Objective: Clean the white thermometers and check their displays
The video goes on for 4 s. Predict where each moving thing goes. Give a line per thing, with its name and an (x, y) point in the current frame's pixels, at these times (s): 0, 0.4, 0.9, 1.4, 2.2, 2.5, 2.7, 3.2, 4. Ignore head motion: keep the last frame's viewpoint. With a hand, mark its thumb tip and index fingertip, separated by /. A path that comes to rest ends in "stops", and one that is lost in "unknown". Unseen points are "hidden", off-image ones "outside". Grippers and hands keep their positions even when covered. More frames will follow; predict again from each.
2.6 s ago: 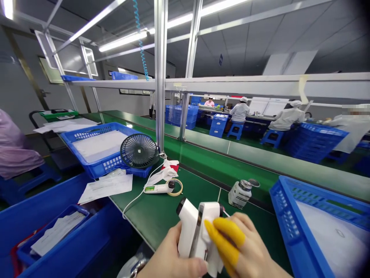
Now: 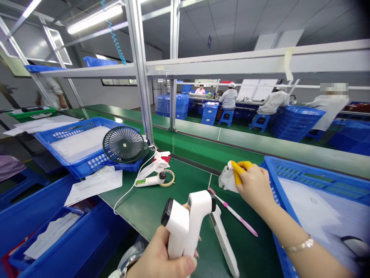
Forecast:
white infrared thermometer: (177, 236) (176, 239) (179, 237) (190, 242) (182, 239) (184, 242) (185, 241) (184, 239) (179, 235)
white infrared thermometer: (195, 228) (196, 235) (198, 234) (197, 237) (194, 241) (197, 234) (199, 230) (199, 224) (195, 231)
white cleaning cloth: (228, 178) (229, 181) (226, 174) (206, 214) (206, 212) (206, 214) (211, 216) (211, 214) (225, 205)
left hand: (193, 260)/(191, 231) (192, 275)/(194, 252) (193, 274)/(194, 232) (201, 263)/(207, 238) (196, 263)/(192, 235) (201, 261)/(196, 230) (197, 262)/(192, 228) (197, 255)/(188, 227) (193, 253)/(185, 225)
right hand: (240, 173)/(232, 167) (237, 172)/(232, 169) (232, 170)/(227, 166) (216, 238)/(199, 226) (219, 246)/(204, 238) (214, 246)/(200, 241) (223, 228)/(211, 223) (216, 232)/(200, 223) (233, 202)/(223, 195)

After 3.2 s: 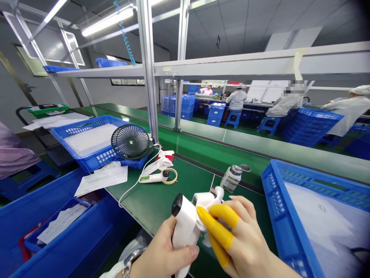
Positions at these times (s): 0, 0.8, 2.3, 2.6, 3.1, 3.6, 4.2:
white infrared thermometer: (184, 233) (180, 229) (188, 239) (185, 236) (179, 232) (170, 231) (179, 240)
white infrared thermometer: (199, 220) (195, 226) (201, 218) (201, 226) (195, 232) (185, 233) (195, 244)
white cleaning cloth: (211, 210) (225, 203) (214, 231) (209, 240) (215, 222) (220, 207) hidden
left hand: (196, 248)/(188, 223) (192, 246)/(186, 221) (201, 256)/(195, 221) (202, 263)/(188, 228) (196, 258)/(190, 221) (186, 238)/(194, 227) (190, 252)/(209, 232)
right hand: (215, 227)/(200, 217) (234, 200)/(224, 192) (222, 218)/(211, 211) (213, 231)/(202, 227) (225, 202)/(216, 195) (230, 193)/(220, 183) (209, 220)/(202, 193)

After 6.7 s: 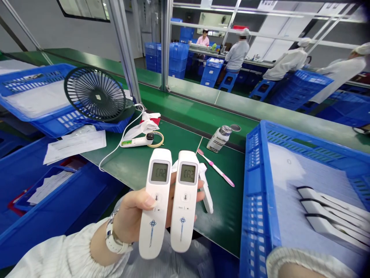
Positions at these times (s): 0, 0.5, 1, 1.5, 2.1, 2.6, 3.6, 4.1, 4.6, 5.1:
white infrared thermometer: (156, 204) (157, 203) (151, 203) (152, 200) (155, 200) (156, 198) (149, 210) (144, 210) (138, 191) (140, 189)
white infrared thermometer: (185, 202) (187, 201) (172, 200) (171, 208) (169, 203) (170, 204) (158, 210) (153, 208) (149, 188) (151, 186)
pink and white toothbrush: (216, 168) (216, 168) (216, 168) hidden hidden hidden (214, 171) (188, 173) (176, 214) (172, 197)
left hand: (158, 204)/(193, 174) (159, 204)/(194, 176) (156, 199)/(189, 185) (161, 210)/(185, 181) (154, 183)/(166, 160) (153, 186)/(164, 157) (158, 209)/(162, 201) (144, 192)/(160, 207) (134, 176)/(154, 193) (137, 173)/(157, 187)

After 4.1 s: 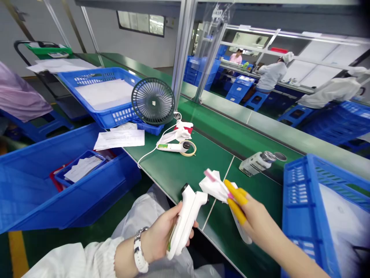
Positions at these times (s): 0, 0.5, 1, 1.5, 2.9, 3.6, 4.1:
white infrared thermometer: (182, 219) (183, 199) (187, 198) (190, 196) (207, 207) (205, 201) (203, 205)
white infrared thermometer: (191, 219) (194, 199) (198, 198) (200, 196) (218, 210) (220, 199) (213, 212)
white cleaning cloth: (214, 188) (214, 188) (214, 188) (214, 188) (228, 195) (208, 220) (227, 213)
pink and white toothbrush: (227, 192) (216, 234) (213, 215) (217, 226) hidden (260, 202) (260, 202)
left hand: (183, 200)/(197, 220) (179, 183)/(199, 206) (184, 181)/(204, 201) (186, 178)/(207, 197) (206, 186)/(222, 202) (205, 184)/(220, 201) (203, 184)/(214, 199)
right hand: (234, 198)/(225, 187) (239, 228)/(226, 224) (232, 226)/(222, 226) (234, 231)/(220, 224) (241, 191)/(232, 180) (224, 210)/(215, 205) (229, 201)/(223, 198)

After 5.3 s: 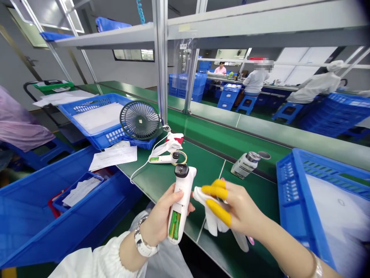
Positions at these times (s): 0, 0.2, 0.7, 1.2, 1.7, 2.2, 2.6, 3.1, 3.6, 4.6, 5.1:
white infrared thermometer: (180, 204) (183, 204) (190, 201) (197, 195) (202, 193) (219, 178) (212, 189) (204, 199) (207, 208) (193, 212) (183, 223)
white infrared thermometer: (188, 193) (187, 198) (182, 212) (179, 194) (171, 192) (176, 191) (175, 194) (179, 194) (183, 199) (178, 206) (170, 217)
white cleaning cloth: (212, 212) (201, 203) (196, 206) (196, 206) (196, 206) (196, 206) (196, 206) (196, 206) (196, 206) (196, 206) (194, 190)
left hand: (185, 190)/(188, 189) (188, 190)/(190, 188) (177, 181)/(192, 180) (172, 179)/(184, 176) (176, 183)/(180, 188) (169, 175)/(184, 177) (169, 175)/(188, 175) (175, 179)/(188, 178) (189, 192)/(191, 181) (192, 204)/(185, 186) (179, 224)/(181, 206)
right hand: (208, 201)/(202, 192) (195, 207)/(197, 201) (191, 219)/(188, 203) (197, 212)/(192, 192) (200, 209)/(195, 186) (224, 186)/(216, 186) (224, 187)/(203, 191) (201, 205)/(192, 190) (200, 209)/(191, 198) (223, 195)/(218, 194) (201, 216)/(194, 202)

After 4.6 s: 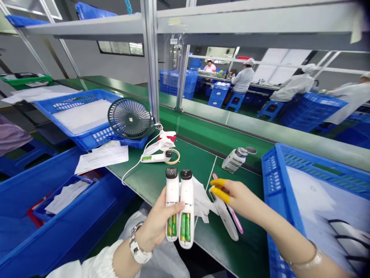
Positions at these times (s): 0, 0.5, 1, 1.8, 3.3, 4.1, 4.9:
white infrared thermometer: (187, 210) (178, 221) (182, 220) (178, 223) (183, 242) (185, 256) (181, 237)
white infrared thermometer: (172, 205) (165, 216) (169, 213) (164, 217) (174, 231) (179, 237) (174, 224)
white cleaning cloth: (201, 200) (189, 190) (238, 152) (248, 157) (204, 200) (186, 235) (206, 199)
left hand: (186, 202)/(179, 184) (174, 222)/(175, 204) (168, 236)/(178, 216) (174, 224)/(181, 207) (187, 253)/(196, 218) (195, 257)/(200, 218) (189, 236)/(193, 208)
right hand: (216, 191)/(210, 190) (195, 212)/(188, 199) (250, 151)/(248, 150) (257, 143)/(251, 142) (221, 193)/(214, 190) (199, 216)/(200, 228) (228, 203)/(224, 192)

